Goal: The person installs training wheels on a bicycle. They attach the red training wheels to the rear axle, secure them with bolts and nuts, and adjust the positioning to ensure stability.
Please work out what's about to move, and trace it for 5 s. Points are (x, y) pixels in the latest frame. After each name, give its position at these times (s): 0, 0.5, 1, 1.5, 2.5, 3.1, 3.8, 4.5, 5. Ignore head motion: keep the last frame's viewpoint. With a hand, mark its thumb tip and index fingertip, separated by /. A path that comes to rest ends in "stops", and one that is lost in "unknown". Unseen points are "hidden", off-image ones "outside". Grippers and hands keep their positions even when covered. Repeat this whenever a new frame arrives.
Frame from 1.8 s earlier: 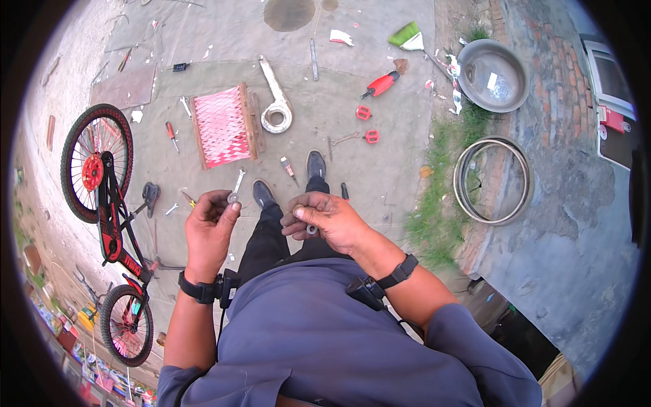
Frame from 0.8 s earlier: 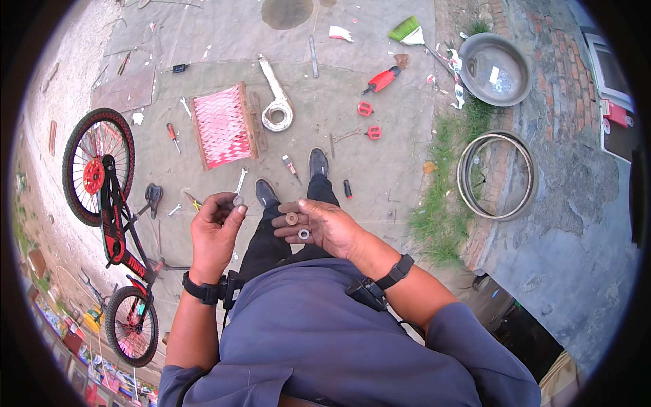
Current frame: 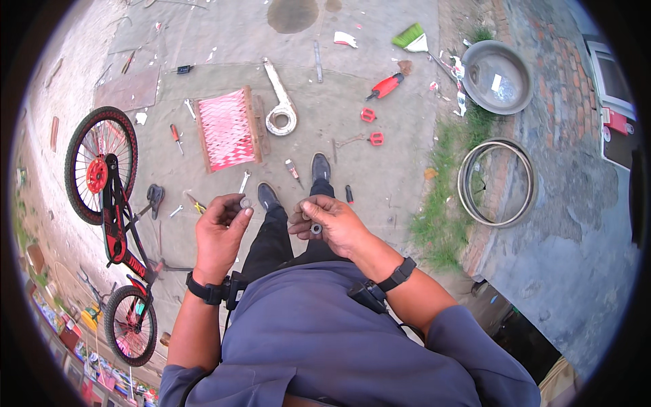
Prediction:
bunch of rusty washers and nut: (313, 224) (310, 220) (306, 220) (297, 222) (335, 219) (335, 228) (295, 283) (270, 228) (266, 152)
silver washer: (245, 202) (247, 203) (251, 205) (264, 213) hidden hidden hidden hidden hidden
left hand: (249, 211)/(243, 197) (248, 213)/(243, 197) (254, 215)/(248, 202) (269, 224)/(259, 211) (292, 254)/(284, 247) (292, 272)/(288, 267) (262, 306)/(258, 301) (243, 264)/(235, 257) (228, 211)/(221, 208)
right hand: (305, 200)/(296, 209) (311, 194)/(295, 204) (309, 194)/(292, 205) (306, 194)/(282, 205) (322, 211)/(320, 211) (334, 214)/(322, 217) (286, 273)/(275, 272) (252, 221)/(247, 223) (255, 146)/(253, 156)

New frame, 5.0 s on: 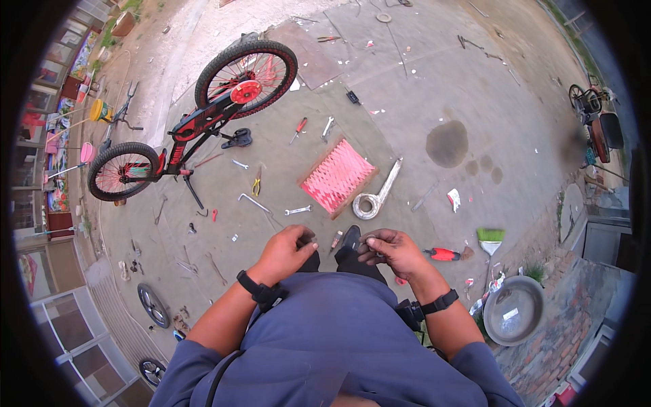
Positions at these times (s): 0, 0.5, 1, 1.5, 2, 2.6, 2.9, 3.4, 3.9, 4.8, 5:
bunch of rusty washers and nut: (370, 247) (359, 178) (288, 97) (273, 74) (300, 61) (306, 106) (302, 110) (307, 108) (290, 85) hidden hidden
left hand: (315, 246)/(310, 237) (285, 196)/(283, 191) (245, 145)/(247, 145) (241, 135)/(242, 137) (273, 120)/(271, 124) (294, 129)/(292, 133) (292, 123)/(292, 127) (279, 115)/(281, 116) (253, 103)/(251, 108) stops
right hand: (371, 239)/(360, 239) (372, 159)/(350, 162) (291, 88)/(286, 89) (273, 67)/(270, 73) (295, 58)/(292, 65) (305, 103)/(302, 107) (298, 109)/(298, 111) (299, 106)/(297, 108) (284, 83)/(280, 85) (248, 88)/(244, 85) (249, 89)/(247, 86)

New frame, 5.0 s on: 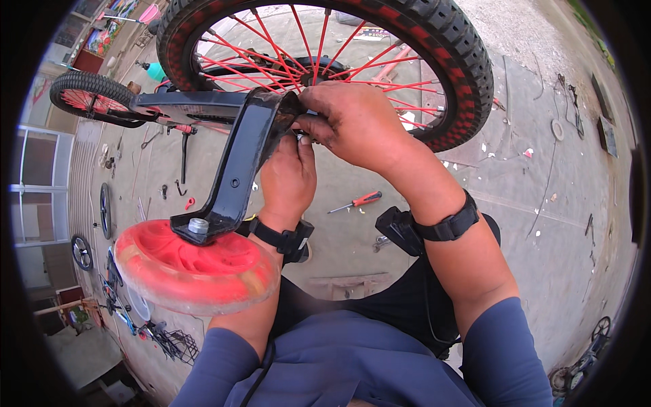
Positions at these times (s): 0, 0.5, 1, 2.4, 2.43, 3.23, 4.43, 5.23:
red training wheel with black bracket: (219, 214) (220, 216) (221, 220) (214, 204) (214, 203) (216, 190) stops
left hand: (305, 140)/(299, 140) (308, 139)/(300, 133) (298, 135)/(315, 142) (291, 136)/(312, 142) (292, 136)/(312, 142) (291, 135)/(315, 144) (288, 135)/(310, 145) (289, 135)/(307, 143)
right hand: (302, 124)/(304, 108) (303, 122)/(309, 109) (301, 122)/(305, 107) (302, 122)/(310, 110) (302, 122)/(311, 110) (301, 123)/(311, 115) stops

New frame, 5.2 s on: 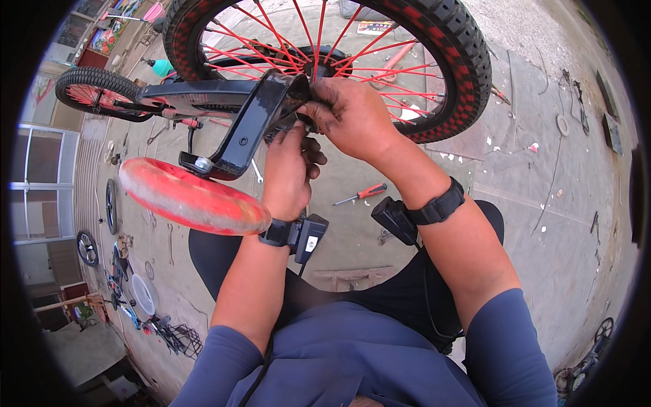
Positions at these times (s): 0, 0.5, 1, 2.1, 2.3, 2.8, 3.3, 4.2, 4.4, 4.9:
red training wheel with black bracket: (218, 166) (218, 165) (219, 167) (216, 166) (216, 166) (217, 166) (217, 167) (218, 167) (216, 167) (250, 268)
left hand: (293, 123)/(311, 131) (298, 124)/(310, 131) (295, 124)/(311, 133) (292, 123)/(311, 134) (291, 124)/(312, 134) (298, 124)/(309, 135) (293, 123)/(311, 134) (293, 126)/(312, 136) (290, 132)/(309, 142) (270, 184)/(293, 187)
right hand: (304, 110)/(316, 106) (305, 109)/(315, 104) (305, 110)/(317, 106) (306, 108)/(317, 102) (306, 108)/(317, 102) (304, 108)/(315, 103) (304, 109)/(316, 104) (305, 109)/(315, 102) (305, 109)/(316, 102) (313, 185)/(318, 175)

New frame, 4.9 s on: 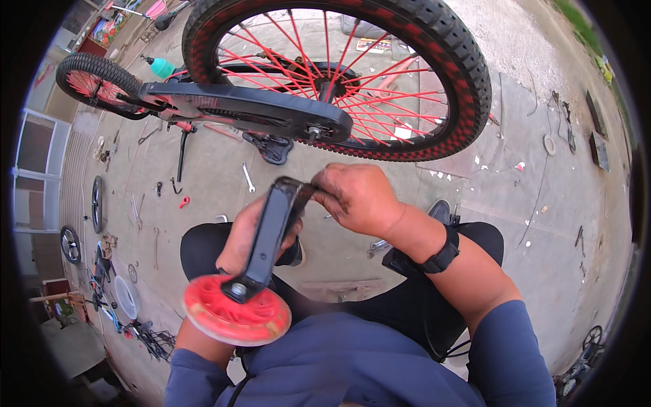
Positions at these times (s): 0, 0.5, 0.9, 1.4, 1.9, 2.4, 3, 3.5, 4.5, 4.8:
red training wheel with black bracket: (251, 277) (272, 283) (295, 287) (324, 288) (360, 294) (371, 293) (364, 287) (297, 312) (195, 276) (192, 274)
shiny silver axle nut: hidden hidden hidden (325, 220) (303, 190) (293, 176) hidden hidden hidden hidden
left hand: (273, 195)/(295, 198) (289, 217)/(301, 212) (308, 219)/(323, 215) (328, 221)/(340, 213) (301, 200)/(312, 176) (293, 186)/(301, 164) (354, 229)/(351, 206) (322, 237)/(318, 229) (248, 213)/(252, 219) (248, 211)/(253, 218)
right hand: (316, 197)/(321, 188) (334, 220)/(335, 210) (350, 224)/(355, 213) (368, 222)/(365, 210) (385, 210)/(379, 198) (387, 205)/(387, 195) (369, 229)/(367, 214) (321, 239)/(318, 223) (340, 180)/(334, 175) (342, 177)/(335, 175)

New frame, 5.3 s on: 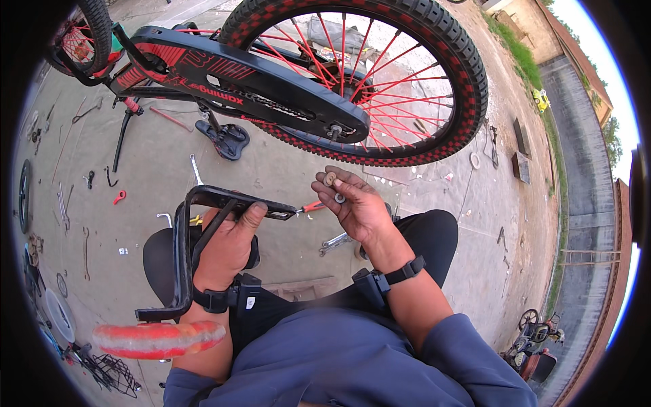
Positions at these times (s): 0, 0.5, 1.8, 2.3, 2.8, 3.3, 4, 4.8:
red training wheel with black bracket: (183, 286) (183, 287) (180, 288) (182, 287) (183, 288) (184, 287) (186, 285) (181, 311)
bunch of rusty washers and nut: (335, 187) (333, 191) (335, 145) (334, 144) (336, 144) (335, 144) (318, 176) hidden
left hand: (261, 204)/(258, 207) (265, 206)/(257, 215) (266, 207)/(259, 215) (267, 207)/(260, 215) (268, 207)/(260, 216) (268, 207)/(262, 216) (273, 209)/(265, 217) (246, 232)/(250, 228)
right hand: (338, 179)/(328, 171) (337, 179)/(330, 177) (338, 144)/(337, 144) (333, 146)/(334, 147) (334, 147)/(335, 147) (333, 145)/(335, 147) (323, 163)/(315, 160) (201, 166)/(200, 165)

